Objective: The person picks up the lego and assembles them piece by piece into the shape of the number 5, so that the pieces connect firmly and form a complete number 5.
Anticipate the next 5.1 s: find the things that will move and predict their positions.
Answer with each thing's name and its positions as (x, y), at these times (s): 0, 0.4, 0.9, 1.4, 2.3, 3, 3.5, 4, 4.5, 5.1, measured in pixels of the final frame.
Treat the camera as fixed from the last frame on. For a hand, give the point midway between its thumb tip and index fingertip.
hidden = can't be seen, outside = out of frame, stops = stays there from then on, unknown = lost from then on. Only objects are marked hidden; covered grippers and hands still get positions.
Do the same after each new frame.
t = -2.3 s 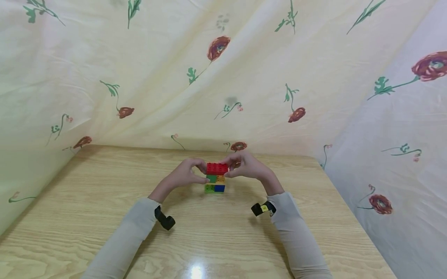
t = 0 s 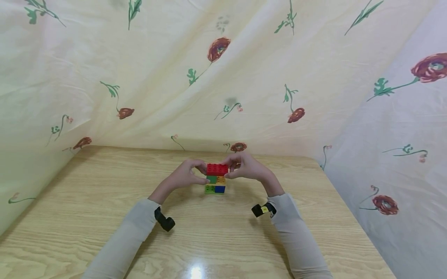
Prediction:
red lego brick: (218, 170) (218, 170) (218, 170) (218, 170) (218, 169) (218, 170) (218, 170) (217, 169) (217, 166) (217, 159)
left hand: (217, 178) (217, 178) (217, 178) (217, 178) (217, 178) (217, 178) (217, 178) (218, 177) (217, 173) (215, 167)
right hand: (230, 172) (230, 172) (230, 172) (230, 171) (229, 172) (232, 179) (231, 182) (231, 183) (232, 180) (230, 175)

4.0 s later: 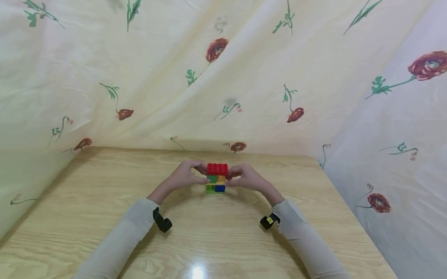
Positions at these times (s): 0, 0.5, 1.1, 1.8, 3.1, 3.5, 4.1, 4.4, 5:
red lego brick: (217, 169) (217, 165) (216, 158) (217, 155) (218, 162) (216, 164) (213, 166) stops
green, yellow and blue lego assembly: (216, 184) (215, 181) (214, 176) (216, 173) (217, 178) (215, 180) (213, 182) stops
left hand: (218, 177) (217, 172) (215, 167) (216, 164) (217, 170) (216, 173) (213, 175) stops
right hand: (231, 182) (231, 179) (230, 174) (231, 171) (233, 177) (231, 179) (228, 181) stops

